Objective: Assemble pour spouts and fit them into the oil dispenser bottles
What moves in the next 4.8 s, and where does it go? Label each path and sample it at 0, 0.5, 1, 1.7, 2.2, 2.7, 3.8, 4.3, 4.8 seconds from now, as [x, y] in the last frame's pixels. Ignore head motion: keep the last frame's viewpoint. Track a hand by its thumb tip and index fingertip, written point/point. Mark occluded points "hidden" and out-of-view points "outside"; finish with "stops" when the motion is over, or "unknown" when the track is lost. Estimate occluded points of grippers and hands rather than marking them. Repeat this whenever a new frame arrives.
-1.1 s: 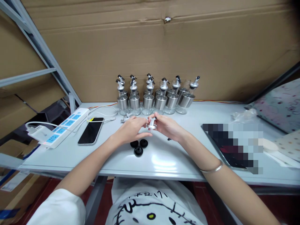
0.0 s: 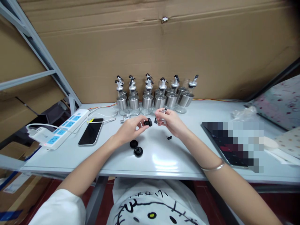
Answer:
silver pour spout: [162, 115] [159, 116] [158, 117] [164, 111] [154, 115] [153, 118] [151, 122] [152, 118] [147, 116]
left hand: [147, 127]/[147, 123] [146, 124]/[147, 120] [145, 126]/[145, 125] [145, 124]/[144, 124] [145, 122]/[145, 121] [145, 124]/[149, 115] [146, 125]/[152, 118] [145, 120]/[149, 112] [146, 121]/[146, 114]
right hand: [154, 113]/[157, 115] [148, 119]/[152, 121] [147, 121]/[151, 124] [162, 103]/[161, 106] [155, 109]/[156, 113] [152, 113]/[154, 117] [149, 117]/[153, 120] [151, 114]/[152, 117] [148, 121]/[149, 118]

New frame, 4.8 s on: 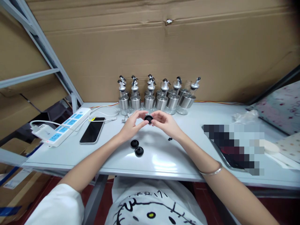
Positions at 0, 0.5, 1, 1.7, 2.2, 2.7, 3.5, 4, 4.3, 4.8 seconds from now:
silver pour spout: [149, 116] [148, 118] [147, 119] [147, 122] [149, 117] [146, 119] [147, 121] stops
black round stopper: [148, 119] [147, 121] [146, 122] [147, 125] [149, 121] [146, 123] [144, 126] stops
black spout lever cap: hidden hidden hidden hidden hidden hidden [163, 127] [153, 117] [152, 117] [150, 118]
left hand: [147, 121]/[148, 114] [147, 124]/[145, 126] [145, 126]/[142, 129] [145, 128]/[141, 131] [146, 125]/[147, 120] [148, 127]/[150, 121] [143, 128]/[148, 127] [146, 129]/[148, 127] stops
right hand: [150, 122]/[150, 118] [149, 124]/[148, 118] [149, 127]/[146, 120] [151, 129]/[151, 125] [151, 125]/[154, 121] [160, 119]/[158, 119] [168, 127]/[164, 125] [154, 120]/[158, 120] [153, 121]/[158, 121] [150, 123]/[155, 122]

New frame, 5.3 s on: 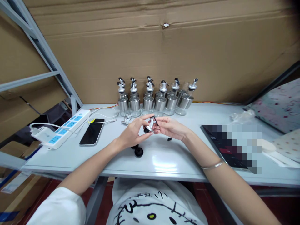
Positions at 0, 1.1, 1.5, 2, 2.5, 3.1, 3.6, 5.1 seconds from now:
silver pour spout: [150, 126] [150, 123] [153, 126] [160, 111] hidden hidden hidden [157, 104]
black round stopper: [147, 130] [147, 128] [149, 131] [159, 115] hidden hidden [209, 22] [156, 110]
steel and glass oil bottle: hidden hidden hidden hidden hidden [161, 81] [175, 75] [151, 130]
left hand: [151, 133]/[149, 127] [151, 131]/[150, 126] [152, 134]/[154, 130] [150, 131]/[156, 124] [148, 131]/[150, 134] [147, 129]/[146, 132] [148, 125]/[145, 114] [154, 140]/[150, 127]
right hand: [156, 123]/[151, 123] [154, 121]/[148, 120] [156, 118]/[152, 123] [157, 96]/[161, 108] [155, 83]/[158, 80] [162, 71]/[162, 66] [183, 30]/[186, 20] [147, 86]/[157, 102]

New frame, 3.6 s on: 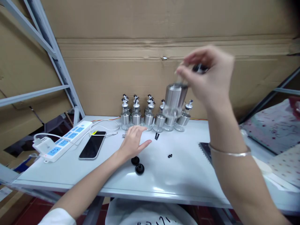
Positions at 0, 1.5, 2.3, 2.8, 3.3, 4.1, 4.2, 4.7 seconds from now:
silver pour spout: hidden [161, 122] [160, 126] [159, 129] [160, 131] [159, 127] [160, 127] [173, 104]
black round stopper: [199, 68] [159, 128] [158, 131] hidden hidden hidden hidden hidden
black spout lever cap: hidden hidden hidden hidden hidden [161, 122] [161, 122] [175, 98]
steel and glass oil bottle: [175, 100] [153, 145] [153, 146] [154, 147] [154, 147] [154, 147] [154, 147] [162, 120]
left hand: [150, 141]/[148, 130] [155, 157]/[151, 142] [155, 157]/[152, 142] [155, 158]/[152, 143] [155, 158]/[151, 144] [155, 158]/[153, 143] [155, 158]/[153, 142] [150, 142]/[147, 127]
right hand: [180, 70]/[182, 65] [152, 107]/[160, 120] [153, 111]/[161, 127] [153, 112]/[160, 129] [153, 114]/[160, 132] [155, 129]/[155, 118] [155, 134]/[156, 124] [166, 109]/[168, 108]

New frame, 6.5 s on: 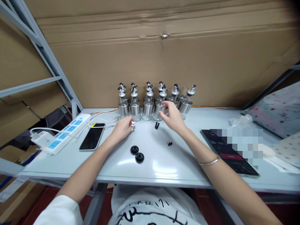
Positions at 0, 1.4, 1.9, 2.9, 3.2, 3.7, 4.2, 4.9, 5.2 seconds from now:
silver pour spout: [133, 126] [147, 132] [149, 131] [149, 129] [150, 129] [149, 131] [151, 130] [153, 126] [154, 125]
small black spout tip: [169, 144] [169, 143] [161, 135] [153, 123] [153, 124] [153, 125] [155, 124] [156, 120] [157, 119]
black round stopper: [135, 149] [135, 149] [135, 149] [135, 149] [135, 149] [135, 149] [135, 150] [145, 129] [147, 129]
left hand: [130, 126]/[134, 124] [143, 134]/[143, 135] [144, 133]/[144, 135] [144, 130]/[147, 132] [144, 130]/[146, 131] [144, 133]/[141, 137] [142, 148]/[139, 146] [145, 132]/[143, 129] [146, 134]/[145, 129]
right hand: [159, 113]/[159, 105] [173, 145]/[170, 143] [162, 136]/[162, 133] [153, 123]/[150, 123] [153, 122]/[148, 125] [153, 123]/[149, 126] [154, 123]/[150, 125] [155, 117]/[153, 121] [156, 116]/[154, 120]

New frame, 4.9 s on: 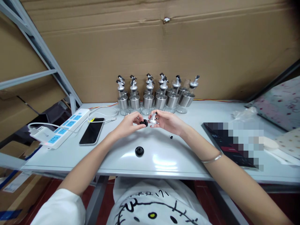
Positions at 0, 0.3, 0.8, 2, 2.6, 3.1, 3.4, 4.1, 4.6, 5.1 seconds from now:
silver pour spout: [153, 119] [154, 118] [155, 117] [151, 113] [152, 114] [151, 116] [151, 117] [150, 118] [151, 115] [148, 115]
black round stopper: [144, 122] [147, 123] [147, 123] [148, 117] [147, 116] [148, 119] [148, 121] [147, 121] [147, 118] [147, 119]
left hand: [145, 126]/[142, 123] [146, 128]/[145, 123] [146, 126]/[145, 124] [145, 122]/[143, 120] [144, 121]/[144, 118] [146, 124]/[149, 111] [146, 125]/[152, 116] [144, 124]/[150, 117] [145, 122]/[150, 113] [147, 123]/[147, 113]
right hand: [155, 111]/[153, 115] [156, 109]/[154, 113] [157, 107]/[154, 112] [157, 107]/[154, 110] [158, 108]/[156, 112] [156, 111]/[155, 113] [155, 111]/[154, 114] [154, 112]/[153, 115] [154, 111]/[153, 113] [149, 123]/[148, 117]

